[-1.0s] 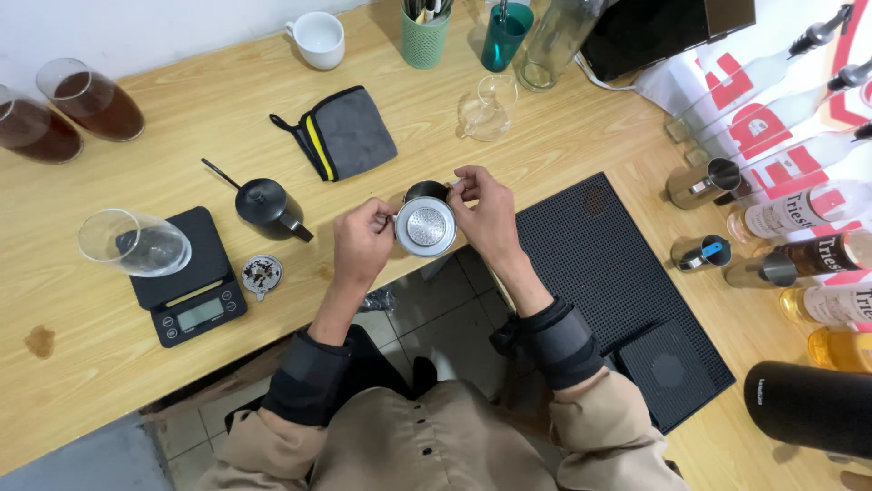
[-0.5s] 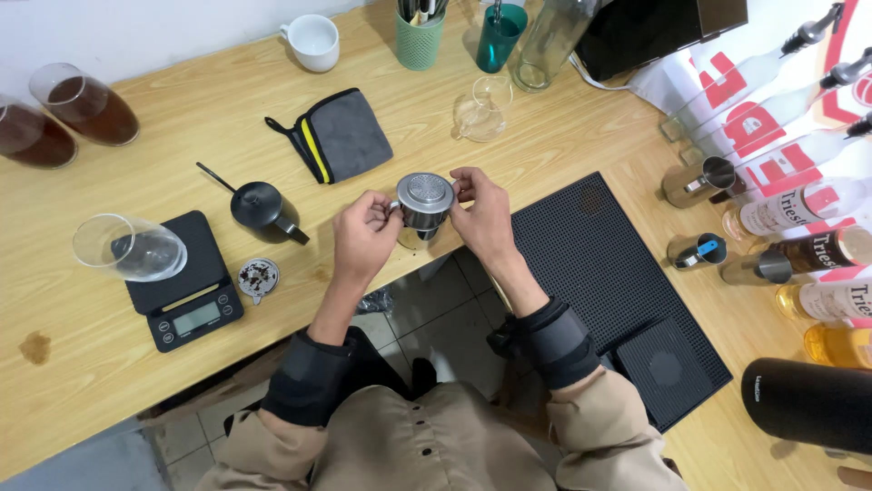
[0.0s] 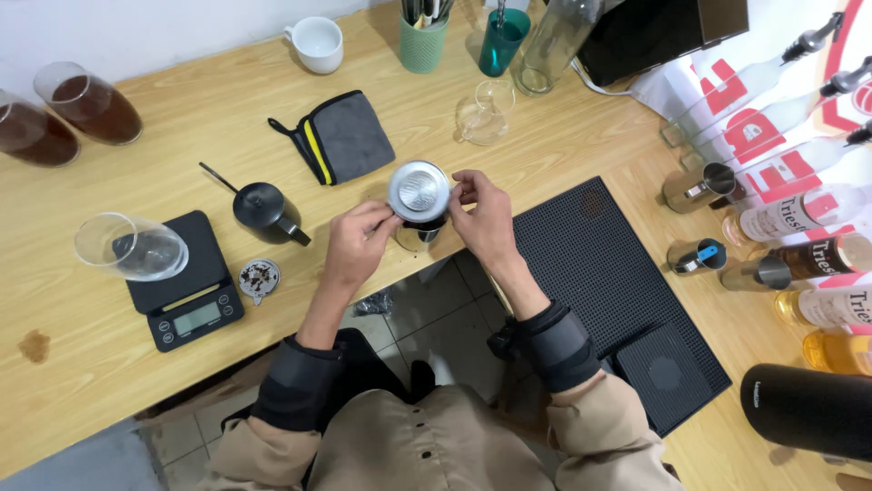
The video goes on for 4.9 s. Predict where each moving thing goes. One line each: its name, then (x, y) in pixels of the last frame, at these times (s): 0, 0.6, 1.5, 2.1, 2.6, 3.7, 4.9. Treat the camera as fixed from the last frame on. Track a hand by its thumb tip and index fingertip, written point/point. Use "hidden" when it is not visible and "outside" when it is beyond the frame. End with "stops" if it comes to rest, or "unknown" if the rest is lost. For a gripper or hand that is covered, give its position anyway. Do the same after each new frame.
steel phin coffee filter cup: (418, 194) (422, 200) (411, 193) (375, 194) (351, 241) (344, 271) (344, 271)
coffee-stained round paper filter: hidden hidden hidden hidden (423, 206) (348, 253) (339, 261)
left hand: (398, 219)/(395, 214) (397, 221)/(393, 220) (390, 216)/(395, 220) (359, 218)/(376, 225) (352, 262)/(363, 275) (302, 273)/(309, 279) (331, 262)/(310, 237)
right hand: (453, 194)/(457, 176) (450, 196)/(456, 175) (452, 196)/(455, 176) (445, 202)/(448, 180) (436, 207)/(439, 185) (365, 249)/(360, 209) (352, 255)/(354, 228)

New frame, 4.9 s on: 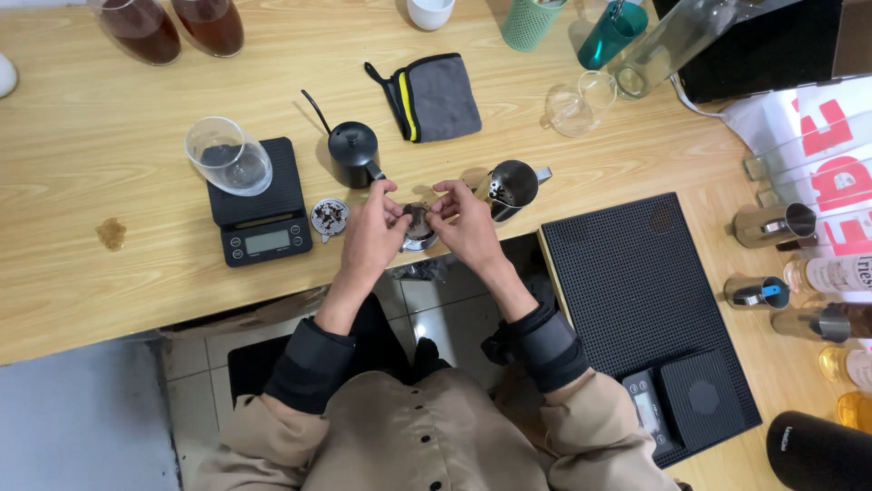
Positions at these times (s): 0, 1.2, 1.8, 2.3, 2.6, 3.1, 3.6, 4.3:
coffee-stained round paper filter: (417, 218) (425, 218) (416, 221) (417, 228) (416, 227) (412, 227) (408, 235) (408, 238)
left hand: (409, 218)/(396, 189) (411, 215)/(412, 200) (405, 211)/(404, 185) (407, 217)/(401, 187) (404, 216)/(399, 187) (390, 212)/(382, 198) (326, 232)/(326, 218) (332, 223)/(330, 218)
right hand: (429, 216)/(437, 190) (431, 212)/(432, 194) (416, 239)/(424, 232) (402, 279)/(437, 265) (403, 279)/(432, 248) (399, 251)/(419, 247) (412, 233)/(418, 225) (430, 227)/(435, 212)

